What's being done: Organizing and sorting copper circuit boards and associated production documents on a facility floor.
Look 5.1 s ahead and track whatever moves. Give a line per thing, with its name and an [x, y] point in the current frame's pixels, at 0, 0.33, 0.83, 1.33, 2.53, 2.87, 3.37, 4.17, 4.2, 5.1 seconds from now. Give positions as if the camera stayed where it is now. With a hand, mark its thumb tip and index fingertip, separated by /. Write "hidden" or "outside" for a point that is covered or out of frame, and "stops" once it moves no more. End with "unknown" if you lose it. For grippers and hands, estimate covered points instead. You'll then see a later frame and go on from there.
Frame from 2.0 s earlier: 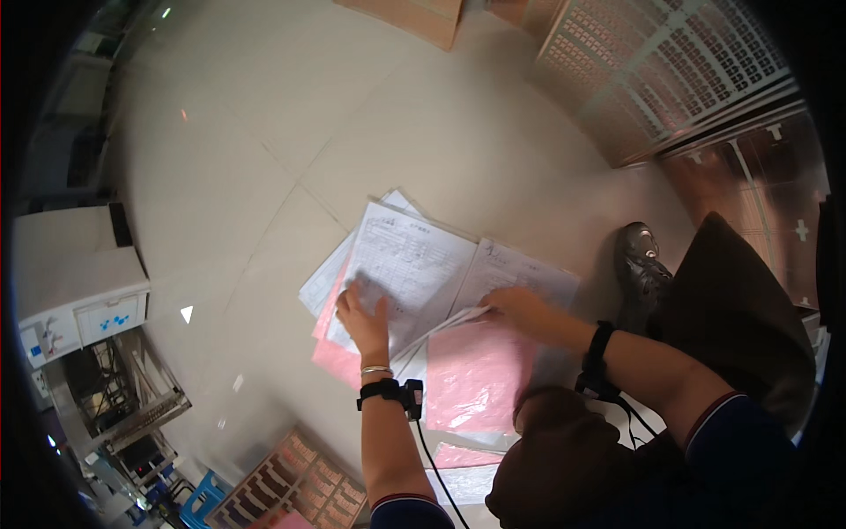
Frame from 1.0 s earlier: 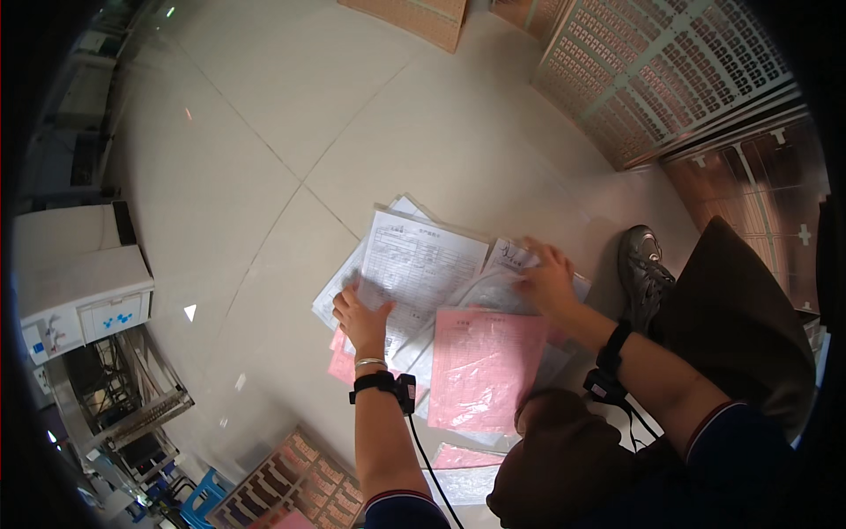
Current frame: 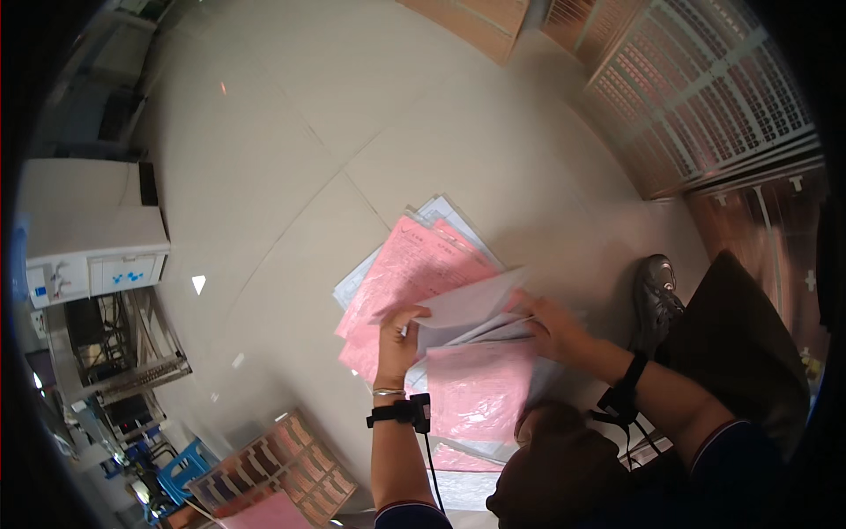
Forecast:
white production form in plastic sleeve: hidden hidden hidden hidden [433, 270] [433, 270] [433, 270] [433, 270] [433, 270] [404, 235]
left hand: [415, 321]/[423, 310] [428, 342]/[435, 336] [385, 290]/[370, 269] [415, 303]/[414, 303] [434, 311]/[435, 312] [451, 315]/[447, 297] [446, 309]/[441, 313] [440, 317]/[438, 315] [441, 320]/[439, 321] [339, 251]/[340, 251]
right hand: [529, 328]/[515, 293] [530, 316]/[520, 296] [533, 319]/[522, 316] [523, 328]/[519, 322] [517, 328]/[505, 315] [519, 337]/[504, 313] [523, 324]/[517, 300] [526, 322]/[521, 312] [524, 326]/[520, 315] [521, 314]/[516, 284]

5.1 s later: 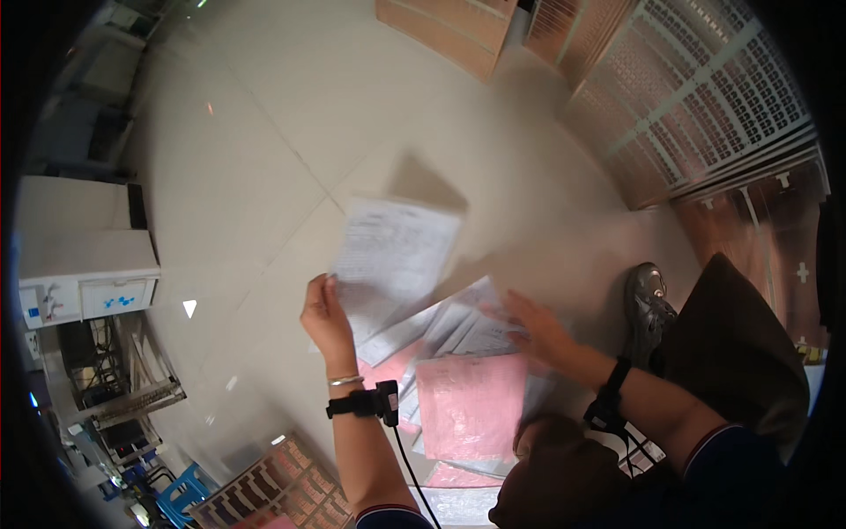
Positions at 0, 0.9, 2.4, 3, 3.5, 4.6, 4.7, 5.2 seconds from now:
white production form in plastic sleeve: [393, 262] [423, 243] hidden hidden hidden hidden hidden hidden
thick stack of patterned copper boards: [681, 103] [681, 103] [681, 103] [693, 129] [627, 68] [687, 49] [691, 58] [683, 108]
left hand: [329, 278]/[330, 278] [330, 284]/[343, 287] outside outside [696, 3]/outside unknown
right hand: [513, 332]/[506, 303] [488, 271]/[508, 275] unknown

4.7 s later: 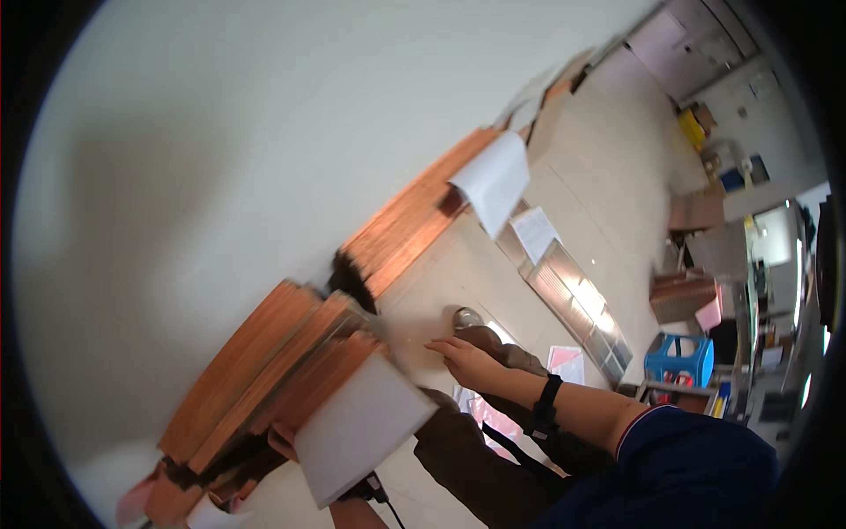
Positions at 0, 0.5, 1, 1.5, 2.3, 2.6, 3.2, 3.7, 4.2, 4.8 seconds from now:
thin stack of striped copper boards: [578, 307] [578, 307] [578, 307] [578, 307] [578, 307] [562, 281] [542, 275] [535, 271] [535, 268] [556, 282]
thick stack of patterned copper boards: [328, 384] [344, 364] [344, 364] hidden hidden hidden hidden hidden hidden hidden
left hand: [272, 429]/[279, 419] [356, 449]/[350, 447] [650, 309]/[632, 314] [541, 229]/[538, 227] [516, 251]/[513, 251] [514, 257]/[512, 254] [501, 240]/[492, 230] [496, 232]/[494, 226] [500, 225]/[497, 223] [521, 263]/[518, 251]
right hand: [446, 362]/[427, 347] [564, 345]/[555, 340] [689, 385]/[684, 385] [587, 345]/[591, 340] [575, 300]/[578, 298] [585, 322]/[596, 323] [574, 334]/[583, 341] [570, 338]/[578, 341] [572, 337]/[577, 341] [576, 295]/[587, 280]

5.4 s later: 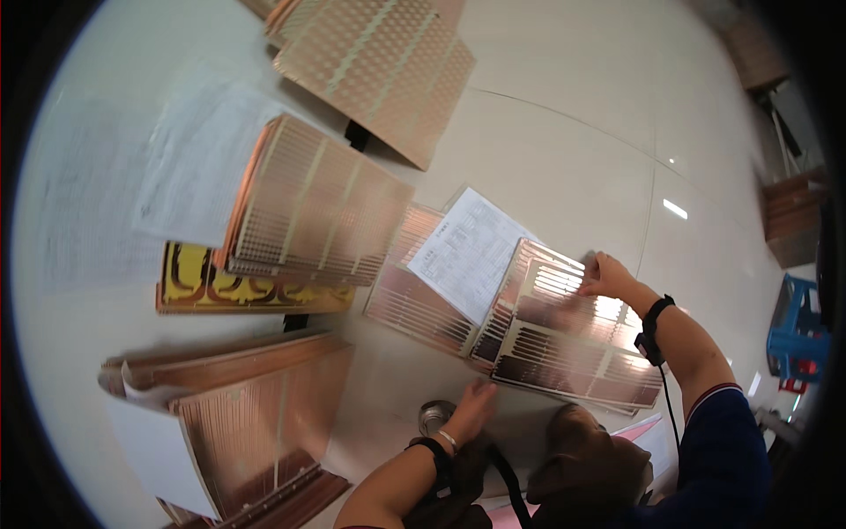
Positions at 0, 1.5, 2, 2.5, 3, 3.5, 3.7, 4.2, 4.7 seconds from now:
thin stack of striped copper boards: [562, 328] [561, 336] [539, 238] [534, 228] [516, 262] [535, 263] [529, 238] [328, 217] [239, 269]
white sleeved form with red mark: [469, 251] [500, 187] [692, 234] [660, 272] [641, 350] [652, 286] [659, 271] [425, 179] [230, 156]
left hand: [492, 385]/[484, 380] [485, 369]/[473, 349] [447, 392]/[418, 364] [431, 379]/[395, 330] [434, 384]/[386, 295] [467, 322]/[450, 286] [430, 311]/[414, 293] [283, 356]/[266, 348] [198, 298]/[208, 295]
right hand: [583, 296]/[596, 267] [659, 374]/[664, 363] [643, 306]/[650, 291] [630, 289]/[639, 251] [660, 328]/[669, 303] [661, 306]/[669, 278] [683, 310]/[687, 286] [545, 254]/[540, 214] [489, 338]/[484, 320]

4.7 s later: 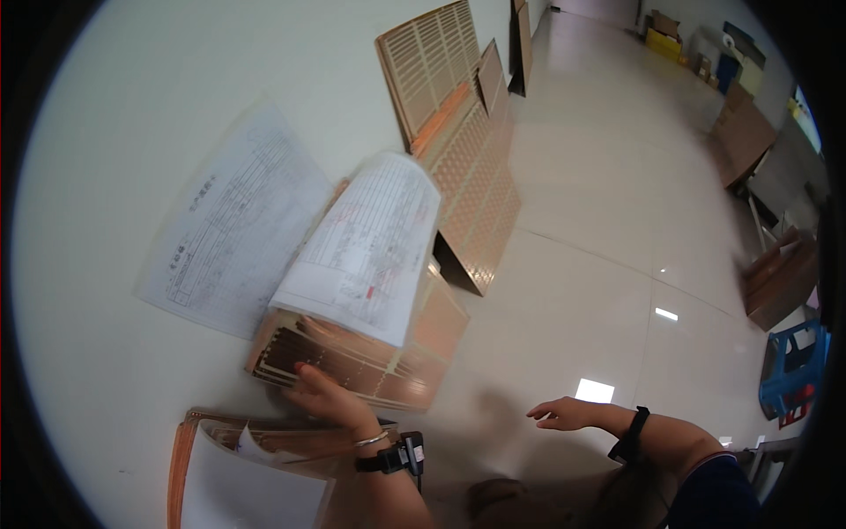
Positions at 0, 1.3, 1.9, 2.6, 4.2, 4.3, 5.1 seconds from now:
left hand: [298, 368]/[298, 367] [514, 489]/[509, 467] outside unknown
right hand: [538, 426]/[530, 414] [616, 437]/[609, 435] [670, 437]/[657, 436] outside outside outside outside

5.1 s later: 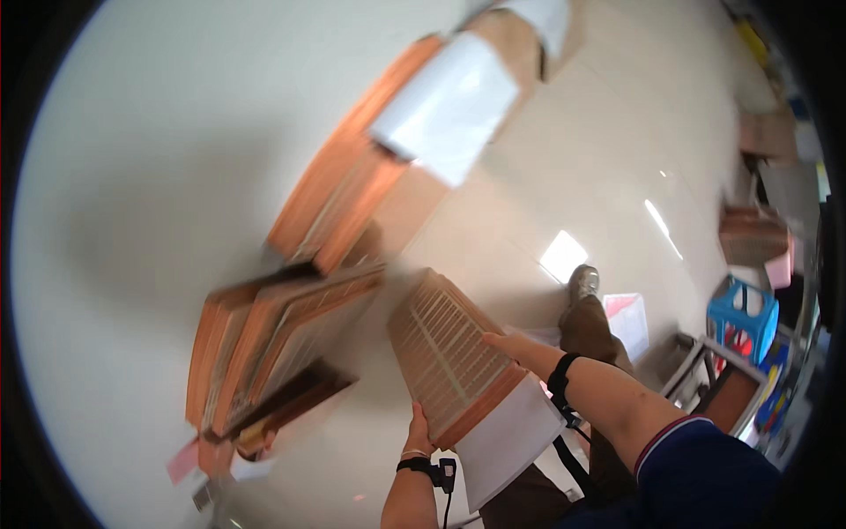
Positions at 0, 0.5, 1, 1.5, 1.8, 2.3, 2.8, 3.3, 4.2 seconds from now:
white production form in plastic sleeve: [506, 436] [649, 362] [721, 258] [737, 225] [749, 240] [780, 283] [789, 286] [792, 264] [791, 255]
thick stack of patterned copper boards: [452, 354] [579, 290] [657, 214] [673, 191] [691, 205] [745, 265] [758, 277] [766, 261] [764, 219]
left hand: [415, 401]/[435, 401] [542, 312]/[545, 324] [630, 204]/[624, 225] [661, 170]/[652, 191] [687, 183]/[675, 199] [728, 251]/[721, 264] [748, 248]/[746, 261] [747, 227]/[740, 238] [710, 267]/[700, 266]
right hand: [481, 337]/[493, 346] [611, 283]/[600, 307] [683, 225]/[665, 246] [696, 205]/[678, 223] [711, 222]/[695, 235] [753, 289]/[744, 291] [755, 292]/[745, 297] [762, 281]/[758, 276] [740, 242]/[732, 244]

